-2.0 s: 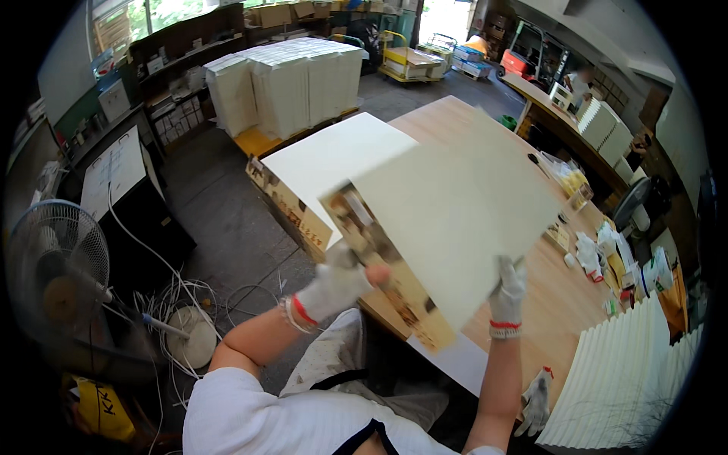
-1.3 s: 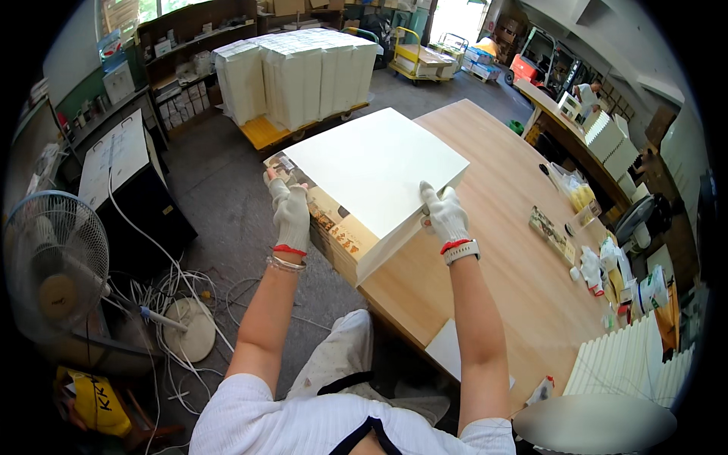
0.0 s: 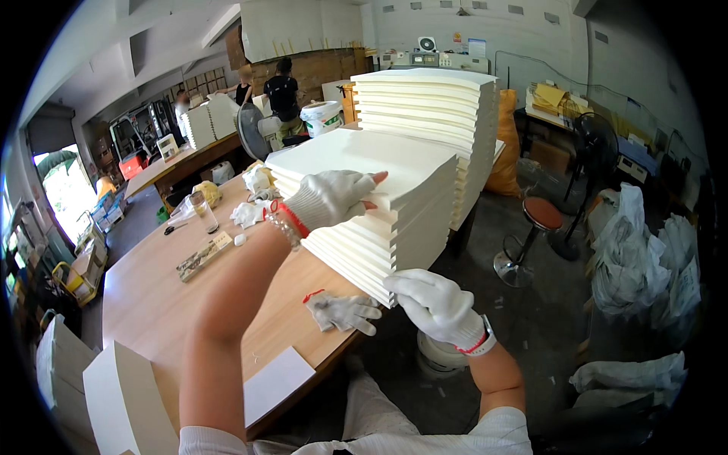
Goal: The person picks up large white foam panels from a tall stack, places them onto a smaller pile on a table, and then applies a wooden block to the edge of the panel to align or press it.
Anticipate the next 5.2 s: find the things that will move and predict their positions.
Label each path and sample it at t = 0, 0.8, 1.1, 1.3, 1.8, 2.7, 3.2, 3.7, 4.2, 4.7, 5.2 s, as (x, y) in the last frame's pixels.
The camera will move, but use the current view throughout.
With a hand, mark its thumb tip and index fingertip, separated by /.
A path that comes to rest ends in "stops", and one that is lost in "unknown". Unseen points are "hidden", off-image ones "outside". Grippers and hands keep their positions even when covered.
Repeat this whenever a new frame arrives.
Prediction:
white paper pad with printed edge strip: (364, 162) (374, 154) (372, 153) (371, 152) (348, 156) (212, 345) (212, 344) (212, 344) (203, 342) (205, 335) (215, 335)
left hand: (360, 207)/(379, 173) (369, 193)/(355, 136) (361, 184)/(341, 135) (359, 191)/(338, 181) (333, 157)/(339, 163) (209, 372)/(210, 366) (210, 378)/(207, 376) (246, 428)/(223, 411) (256, 427)/(225, 388) (254, 424)/(237, 385) (231, 402)/(229, 406)
right hand: (403, 294)/(391, 281) (417, 201)/(416, 195) (489, 171)/(474, 172) (484, 235)/(461, 242) (395, 314)/(383, 312) (277, 322)/(278, 325) (277, 323)/(278, 324) (276, 327)/(283, 330) (280, 345)/(281, 344) (282, 349)/(284, 349) (289, 358)/(292, 352)

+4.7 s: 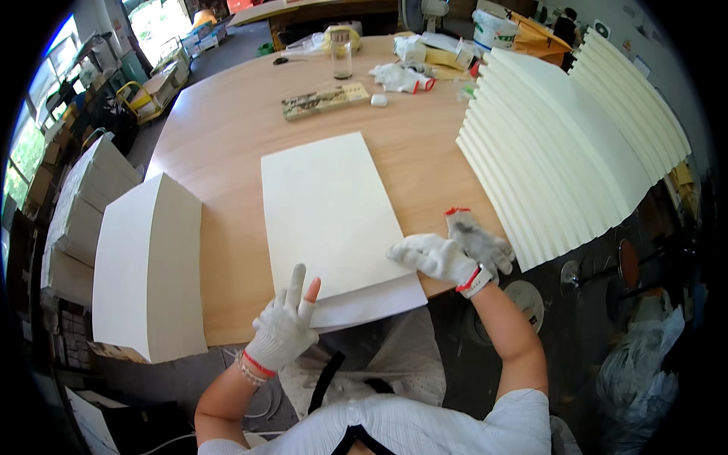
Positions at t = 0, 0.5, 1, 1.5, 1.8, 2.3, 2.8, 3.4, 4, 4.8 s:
white paper pad with printed edge strip: (330, 214) (332, 213) (335, 215) (328, 211) (325, 207) (329, 218) (333, 213) (281, 224) (123, 287) (113, 275)
loose grey work glove with red cuff: (479, 241) (479, 241) (479, 241) (428, 255) (279, 315) (454, 249) (483, 247) stops
left hand: (311, 328)/(321, 279) (294, 289)/(289, 293) (307, 272)/(318, 234) (324, 273)/(376, 267) (329, 277)/(379, 269) (325, 282)/(372, 270) (330, 303)/(340, 289) (279, 284)/(282, 282) (126, 328)/(108, 339) (171, 348)/(150, 329)
right hand: (400, 259)/(394, 254) (393, 267)/(398, 261) (393, 254)/(399, 237) (432, 261)/(427, 248) (288, 321)/(290, 312) (456, 250)/(457, 245) (403, 222)/(397, 223) (357, 184)/(348, 175) (159, 228)/(177, 227) (384, 256)/(377, 237)

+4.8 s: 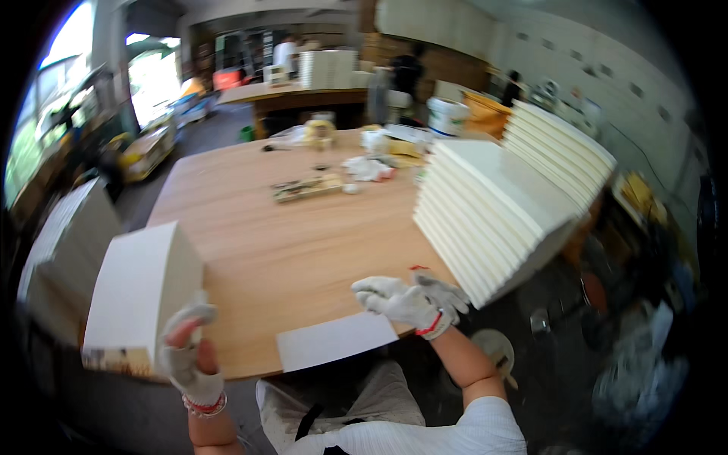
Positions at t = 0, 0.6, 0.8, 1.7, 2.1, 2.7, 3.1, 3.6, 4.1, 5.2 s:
white paper pad with printed edge strip: (512, 182) (512, 182) (506, 187) (502, 175) (497, 173) (500, 173) (374, 226) (323, 282) stops
left hand: (206, 338)/(193, 320) (510, 189)/(529, 222) (506, 186)/(526, 214) (509, 169)/(516, 188) (502, 181)/(504, 185) (488, 174)/(491, 177) (316, 252)/(324, 238) (280, 306)/(278, 305) (279, 332)/(263, 318) (284, 367)/(270, 342)
right hand: (363, 296)/(356, 285) (502, 268)/(506, 263) (500, 270)/(504, 263) (500, 258)/(506, 259) (500, 258)/(508, 258) (482, 290)/(477, 266) (468, 232)/(441, 238) (374, 284)/(371, 281) (375, 286)/(373, 283) (372, 288)/(375, 288)

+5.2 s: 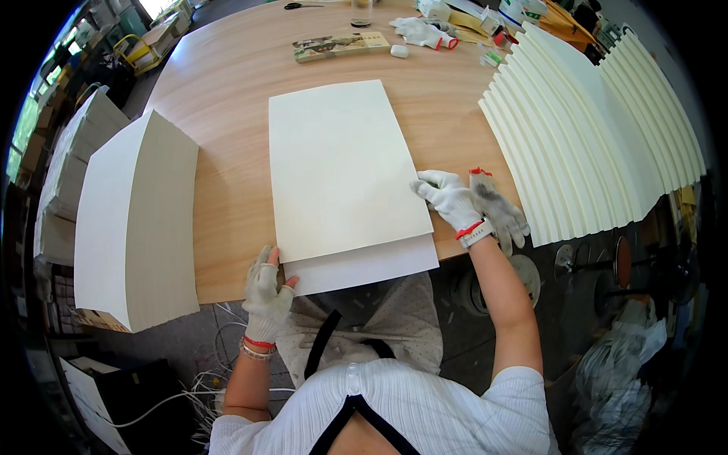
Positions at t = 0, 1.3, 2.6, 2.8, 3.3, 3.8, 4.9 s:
white paper pad with printed edge strip: (345, 168) (359, 166) (358, 162) (355, 160) (340, 152) (354, 157) (145, 234)
loose grey work glove with red cuff: (500, 209) (500, 209) (500, 209) (482, 195) (271, 274) (479, 189) (490, 202)
left hand: (290, 279)/(274, 249) (316, 293)/(333, 240) (314, 212)/(353, 185) (330, 225)/(384, 223) (351, 227)/(395, 209) (323, 231)/(385, 225) (207, 283)/(196, 257)
right hand: (413, 185)/(415, 181) (417, 213)/(407, 217) (401, 213)/(412, 195) (475, 200)/(481, 183) (278, 273)/(283, 266) (476, 186)/(484, 167) (318, 130)/(311, 104)

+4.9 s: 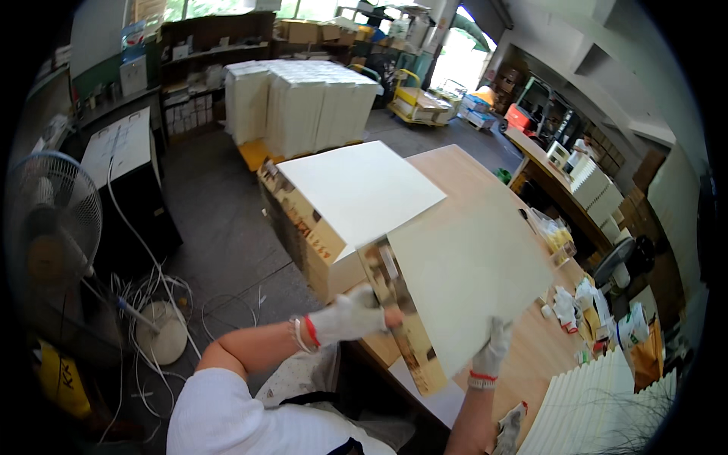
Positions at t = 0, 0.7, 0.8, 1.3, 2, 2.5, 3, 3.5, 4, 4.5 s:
white paper pad with printed edge strip: (461, 279) (348, 198) (347, 196) (351, 198) (440, 231) stops
white paper pad with printed edge strip: (612, 415) (612, 415) (612, 415) (612, 415) (612, 415) (611, 425) (612, 423) (614, 419) (616, 409) (505, 347)
left hand: (401, 315)/(401, 295) (290, 192)/(258, 174) (285, 194)/(257, 174) (260, 186)/(249, 167) (498, 359)/(507, 341) (591, 435)/(613, 446) (598, 436)/(632, 416) (600, 434)/(599, 424) (616, 393)/(614, 399) (484, 314)/(489, 316)
right hand: (496, 316)/(502, 300) (407, 204)/(415, 219) (434, 208)/(430, 217) (457, 193)/(438, 190) (552, 417)/(545, 407) outside outside outside outside (548, 399)/(533, 394)

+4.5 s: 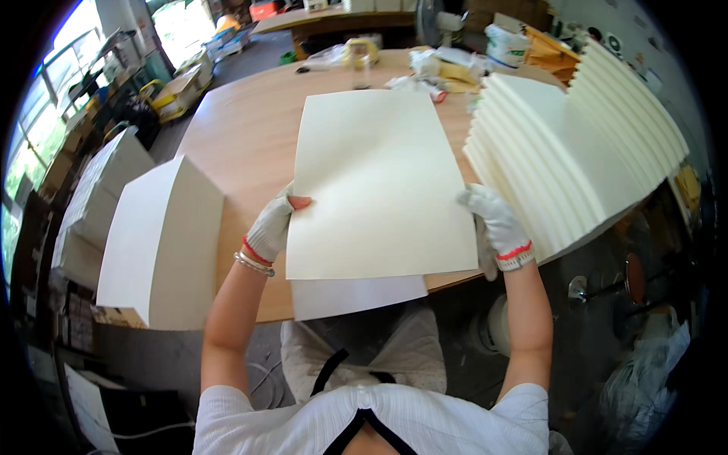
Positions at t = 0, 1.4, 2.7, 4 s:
white paper pad with printed edge strip: (381, 184) (348, 213) (348, 207) (351, 207)
loose grey work glove with red cuff: (487, 253) (487, 253) (487, 253) (459, 243)
left hand: (311, 194)/(325, 186) (297, 309)/(290, 280) (307, 274)/(300, 265) (328, 270)/(383, 266)
right hand: (472, 186)/(453, 195) (404, 219)/(410, 221) (393, 257)/(401, 249) (463, 249)/(464, 245)

